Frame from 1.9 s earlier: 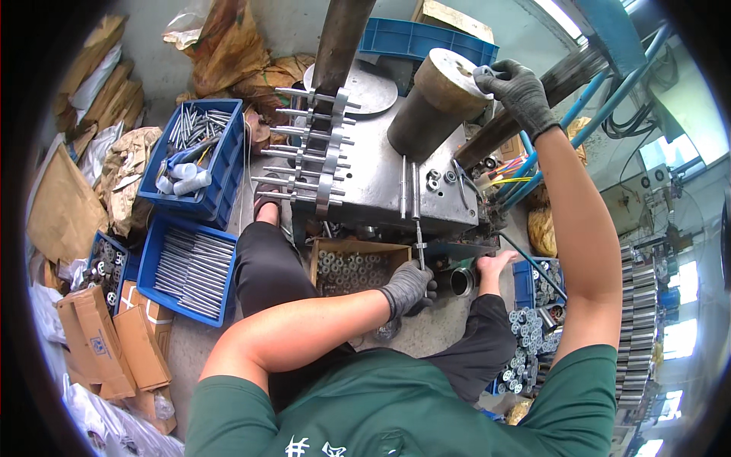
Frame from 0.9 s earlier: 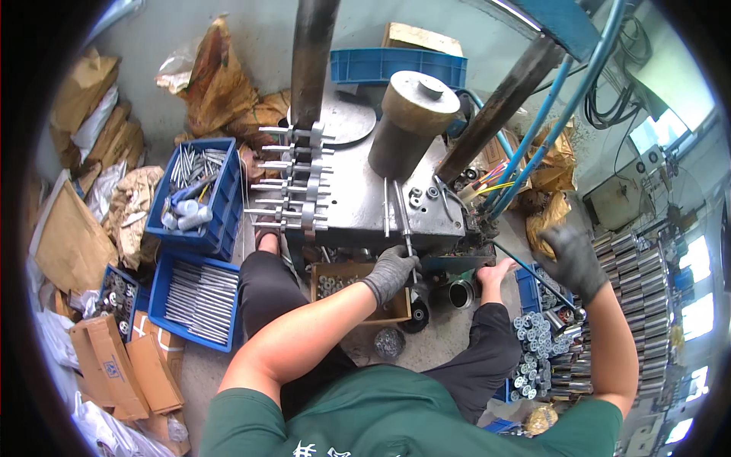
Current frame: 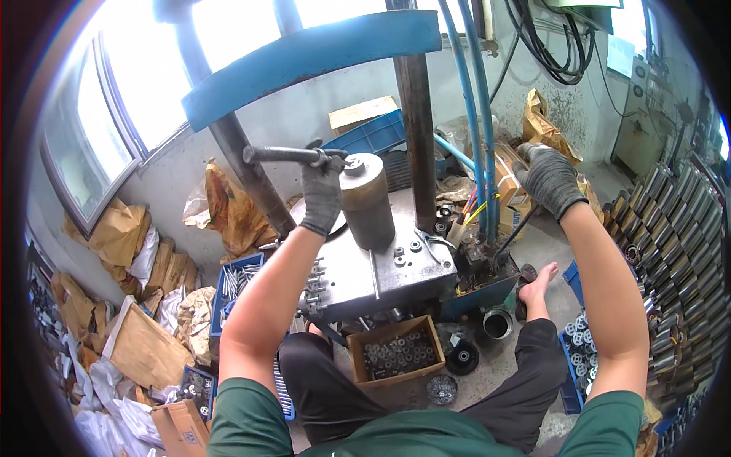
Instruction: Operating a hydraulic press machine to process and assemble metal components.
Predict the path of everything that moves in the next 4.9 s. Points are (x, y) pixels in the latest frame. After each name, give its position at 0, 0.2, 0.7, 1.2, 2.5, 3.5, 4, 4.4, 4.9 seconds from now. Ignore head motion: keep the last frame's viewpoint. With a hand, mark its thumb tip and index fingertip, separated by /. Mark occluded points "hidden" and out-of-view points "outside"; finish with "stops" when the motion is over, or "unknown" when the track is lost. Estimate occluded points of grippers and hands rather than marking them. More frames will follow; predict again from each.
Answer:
thick steel pressing sleeve: (278, 154) (286, 119) (318, 91) (330, 85) (338, 82) (342, 91) (344, 96) stops
steel shaft with collar: (329, 161) (332, 146) (343, 143) (347, 143) (348, 135) stops
blue press lever with ball knob: (517, 228) (521, 226) (519, 227) (524, 249) (524, 300) (521, 295) (520, 232) (520, 294) (521, 293)
left hand: (338, 158)/(318, 140) (337, 144)/(319, 126) (346, 135)/(337, 118) (351, 135)/(340, 118) (354, 139)/(355, 140) stops
right hand: (516, 159)/(524, 147) (521, 166)/(527, 164) (518, 169)/(523, 162) (536, 218)/(538, 200) (538, 353)/(548, 350) (542, 340)/(550, 339) (541, 165)/(539, 143) (543, 345)/(538, 332) (544, 342)/(540, 330)

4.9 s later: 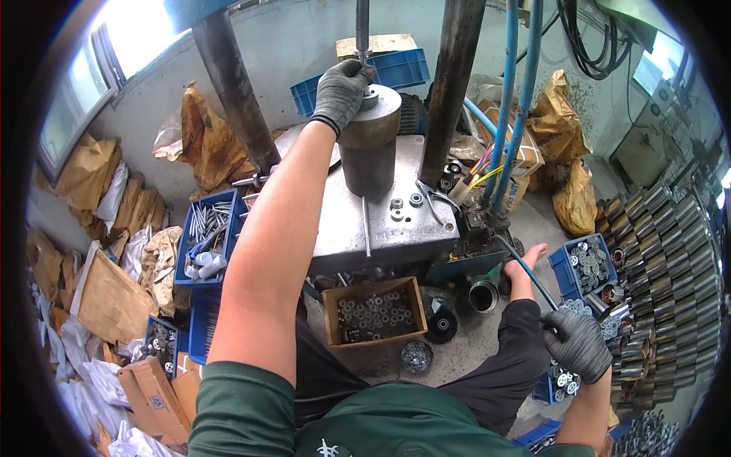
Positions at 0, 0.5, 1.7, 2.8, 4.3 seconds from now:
thick steel pressing sleeve: (362, 25) (363, 31) (363, 42) (362, 40) (375, 227)
steel shaft with collar: (363, 64) (364, 67) (365, 88) (364, 87) (383, 281)
round slotted metal rotor: (370, 98) (370, 98) (370, 98) (370, 98) (385, 285)
blue press lever with ball knob: (531, 276) (531, 274) (531, 275) (538, 262) (549, 269)
left hand: (372, 70)/(367, 71) (371, 71)/(368, 72) (367, 61)/(370, 66) (367, 64)/(368, 66) (378, 248)/(391, 261)
right hand: (547, 334)/(545, 321) (552, 333)/(547, 317) (550, 336)/(545, 319) (577, 280)/(576, 266) (584, 185)/(588, 178)

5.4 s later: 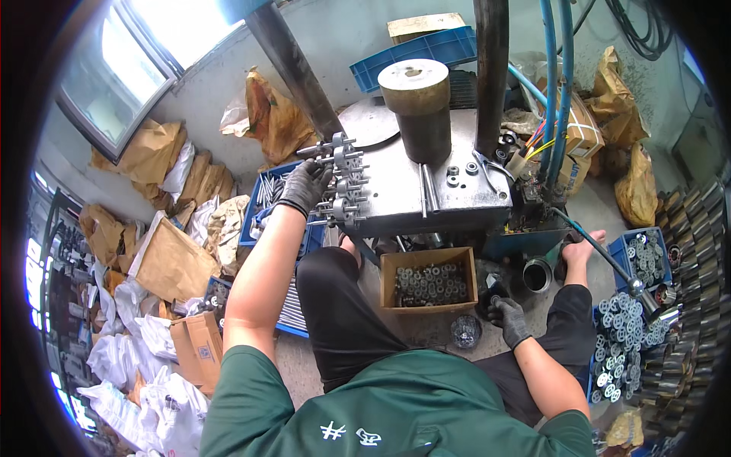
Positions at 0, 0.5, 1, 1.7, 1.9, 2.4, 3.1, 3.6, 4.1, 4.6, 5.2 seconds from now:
thin steel shaft: (421, 191) (421, 191) (421, 191) (421, 191) (421, 191) (420, 188) (417, 195) (475, 250) (471, 262) (469, 255) hidden
small metal spacer ring: hidden hidden hidden hidden hidden hidden (467, 212) (493, 220) (487, 237) (473, 251) hidden
left hand: (314, 158)/(320, 159) (411, 233)/(411, 179) (485, 319)/(494, 299) (494, 374)/(528, 343) (485, 363)/(518, 329) (424, 222)/(428, 208) (420, 207)/(428, 209) (455, 278)/(468, 268) (454, 281)/(465, 272) (450, 281)/(459, 269) (447, 301)/(457, 293)
right hand: (498, 303)/(495, 300) (500, 297)/(496, 294) (503, 297)/(500, 295) (499, 304)/(499, 302) (497, 308)/(496, 305) (475, 217)/(469, 202) (469, 214)/(469, 206) (492, 224)/(494, 210) (493, 231)/(486, 227) (471, 255)/(466, 248) (627, 338)/(631, 333)

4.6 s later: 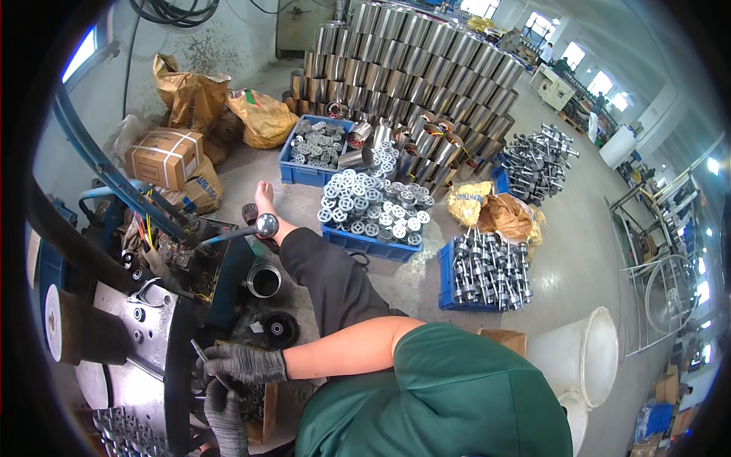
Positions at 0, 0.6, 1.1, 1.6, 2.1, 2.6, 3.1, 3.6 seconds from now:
thin steel shaft: (209, 364) hidden hidden hidden hidden hidden (254, 380) (204, 375)
round slotted metal rotor: hidden hidden hidden hidden hidden (389, 215) (378, 222) (168, 350)
left hand: (231, 390)/(224, 375) (254, 395)/(248, 383) (258, 401)/(252, 391) (257, 403)/(252, 392) (258, 401)/(250, 392) (261, 401)/(254, 393) (266, 388)/(259, 378) (231, 366)/(217, 345)
right hand: (206, 367)/(201, 366) (364, 203)/(362, 195) (411, 211)/(405, 201) (393, 211)/(395, 209) (405, 213)/(405, 209) (389, 213)/(400, 208) (374, 215)/(363, 222) (182, 366)/(160, 343)

